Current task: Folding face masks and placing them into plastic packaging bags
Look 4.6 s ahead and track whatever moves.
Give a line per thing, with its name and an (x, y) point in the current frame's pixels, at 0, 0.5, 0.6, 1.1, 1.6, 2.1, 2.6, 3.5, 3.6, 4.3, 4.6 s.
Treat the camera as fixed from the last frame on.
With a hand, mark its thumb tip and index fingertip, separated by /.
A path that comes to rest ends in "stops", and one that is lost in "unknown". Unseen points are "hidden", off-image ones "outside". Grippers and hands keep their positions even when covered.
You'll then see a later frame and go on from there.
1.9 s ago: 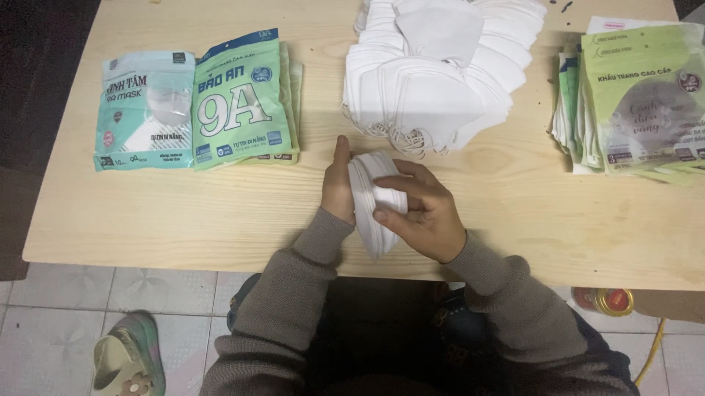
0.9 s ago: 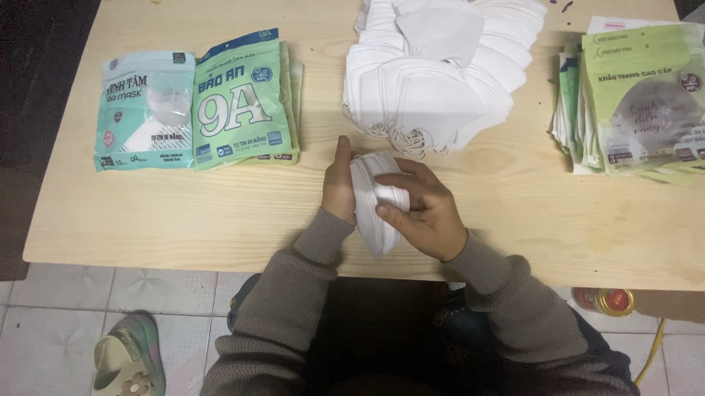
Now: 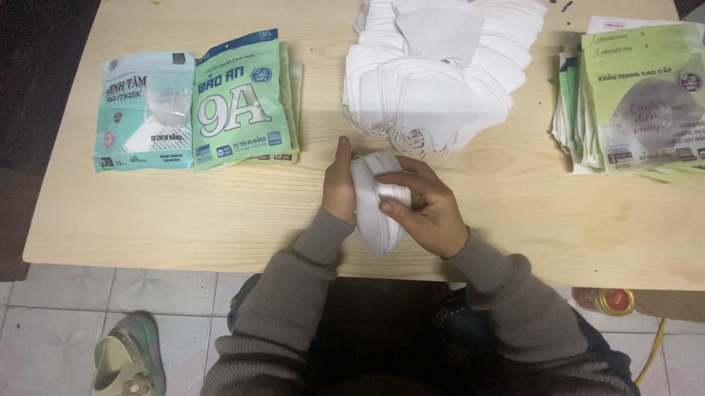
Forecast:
stack of white face masks: (379, 201) (379, 203) (381, 203) (405, 169) (415, 183) (354, 135) (292, 120) (373, 150) (410, 174) (525, 189) (524, 187)
light green mask bag with clear window: (648, 101) (648, 101) (648, 101) (648, 101) (648, 101) (664, 101) (664, 105) (392, 227) (392, 227) (385, 207) (376, 202)
left hand: (346, 137)/(365, 151) (355, 139)/(371, 158) (366, 140)/(376, 155) (415, 196)/(401, 162) (403, 200)/(397, 178) (372, 165)/(362, 135) (315, 144)/(314, 131) (381, 179)/(371, 178) (405, 196)/(375, 179) (446, 242)/(435, 199) (421, 211)/(421, 193)
right hand: (381, 203)/(381, 178) (384, 205)/(403, 146) (385, 198)/(392, 158) (436, 177)/(454, 143) (429, 192)/(438, 162) (608, 186)/(632, 150) (628, 162)/(625, 148) (446, 147)/(419, 143) (475, 192)/(434, 168) (526, 201)/(535, 165) (524, 204)/(535, 161)

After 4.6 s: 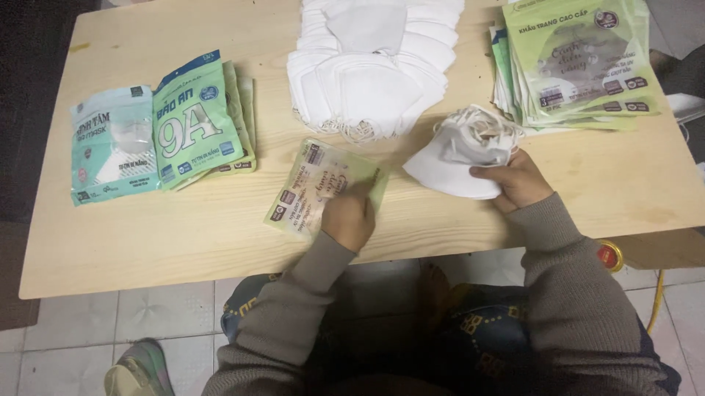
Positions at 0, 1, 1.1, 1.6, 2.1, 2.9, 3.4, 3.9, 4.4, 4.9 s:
stack of white face masks: (463, 157) (407, 187) (404, 191) (401, 185) (399, 190) (397, 183) (402, 179) (395, 181) (401, 185) (395, 189)
light green mask bag with clear window: (327, 194) (324, 189) (326, 189) (323, 153) (332, 140) (303, 137) (317, 158) (309, 181) (319, 190) (336, 202)
left hand: (374, 196)/(374, 180) (365, 187)/(364, 183) (367, 188)/(366, 185) (362, 186)/(364, 187) (358, 181)/(362, 179) (341, 177)/(343, 180) (358, 181)/(357, 180) (356, 182)/(354, 188) (354, 189)/(354, 194) (364, 195)/(366, 196)
right hand: (464, 173)/(468, 132) (412, 197)/(413, 178) (404, 202)/(406, 187) (392, 195)/(395, 178) (401, 197)/(399, 183) (400, 206)/(396, 180) (408, 195)/(404, 181) (414, 200)/(408, 184) (417, 198)/(411, 178) (405, 201)/(394, 183)

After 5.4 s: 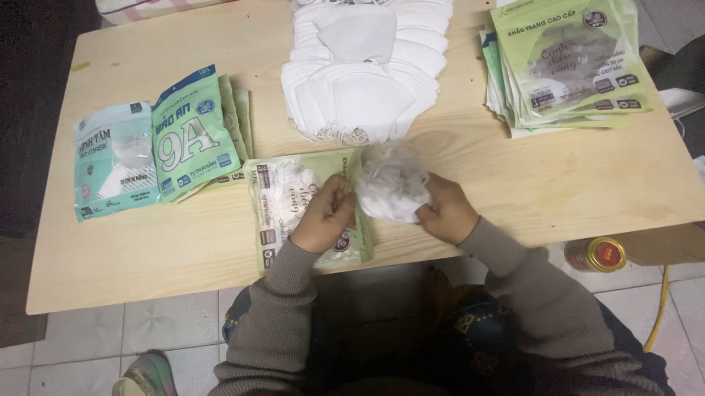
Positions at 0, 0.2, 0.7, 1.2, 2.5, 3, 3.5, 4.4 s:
stack of white face masks: (392, 185) (390, 192) (382, 198) (357, 212) hidden hidden hidden hidden
light green mask bag with clear window: (308, 209) (306, 208) (318, 206) (332, 208) (344, 215) (344, 215) (341, 213) (314, 178)
left hand: (354, 196)/(356, 201) (356, 199)/(356, 202) (352, 197)/(352, 205) (379, 216)/(378, 219) (373, 256)/(381, 228) (377, 253)/(384, 228) (368, 259)/(375, 237) (231, 256)/(221, 221)
right hand: (409, 199)/(403, 177) (405, 208)/(397, 189) (386, 211)/(380, 195) (385, 218)/(371, 197) (410, 189)/(405, 182) (386, 193)/(375, 190) (391, 176)/(376, 172) (337, 211)/(332, 188)

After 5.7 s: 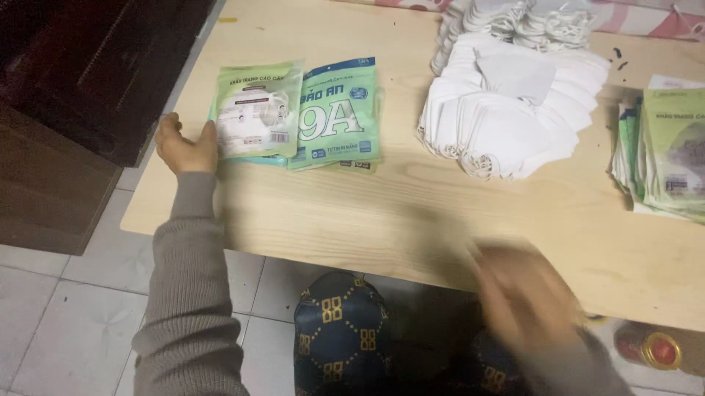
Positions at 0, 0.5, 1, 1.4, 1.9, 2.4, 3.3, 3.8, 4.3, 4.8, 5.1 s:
stack of white face masks: hidden hidden hidden hidden hidden hidden (446, 156) (438, 160) (431, 150) (450, 183) (451, 188)
large fanned pile of white masks: (513, 105) (513, 105) (513, 105) (513, 105) (513, 105) (513, 105) (513, 105) (508, 100) (501, 119) stops
left hand: (208, 124)/(176, 114) (457, 195)/(459, 179) (477, 186)/(475, 176) (439, 155)/(442, 151) (441, 155)/(445, 153) (438, 158)/(441, 156) (428, 142)/(434, 133) (414, 144)/(423, 144) (406, 139)/(414, 140) (431, 166)/(435, 154) (429, 170)/(438, 159)

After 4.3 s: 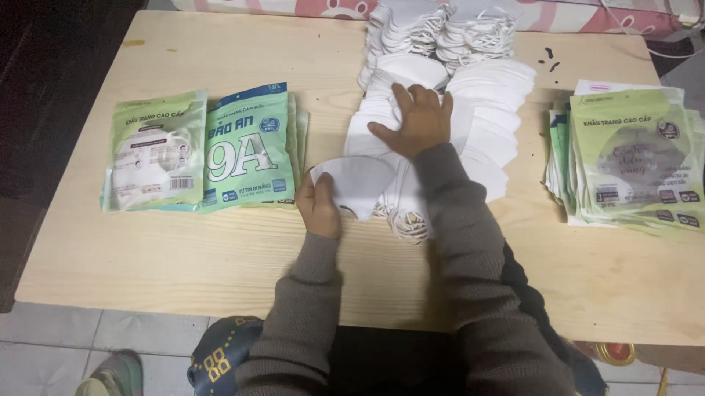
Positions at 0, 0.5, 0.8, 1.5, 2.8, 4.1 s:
stack of white face masks: (355, 185) (379, 217) (384, 221) (390, 230) (385, 228) (386, 226)
left hand: (326, 176)/(335, 175) (358, 201)/(362, 186) (358, 204)/(366, 190) stops
right hand: (372, 128)/(394, 86) (430, 173)/(435, 152) (433, 182)/(437, 167) (401, 207)/(401, 195) (435, 183)/(432, 181) (402, 196)/(402, 184)

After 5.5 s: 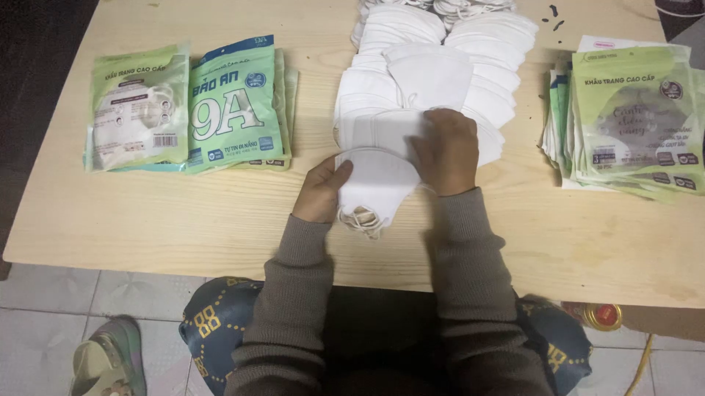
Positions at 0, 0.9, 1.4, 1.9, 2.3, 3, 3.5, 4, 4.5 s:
right hand: (416, 138)/(425, 112) (425, 141)/(434, 118) (401, 159)/(400, 143) (443, 129)/(448, 122) (394, 162)/(391, 151) (427, 139)/(438, 119) (457, 119)/(466, 113) (396, 146)/(397, 141) (396, 81)/(417, 63)

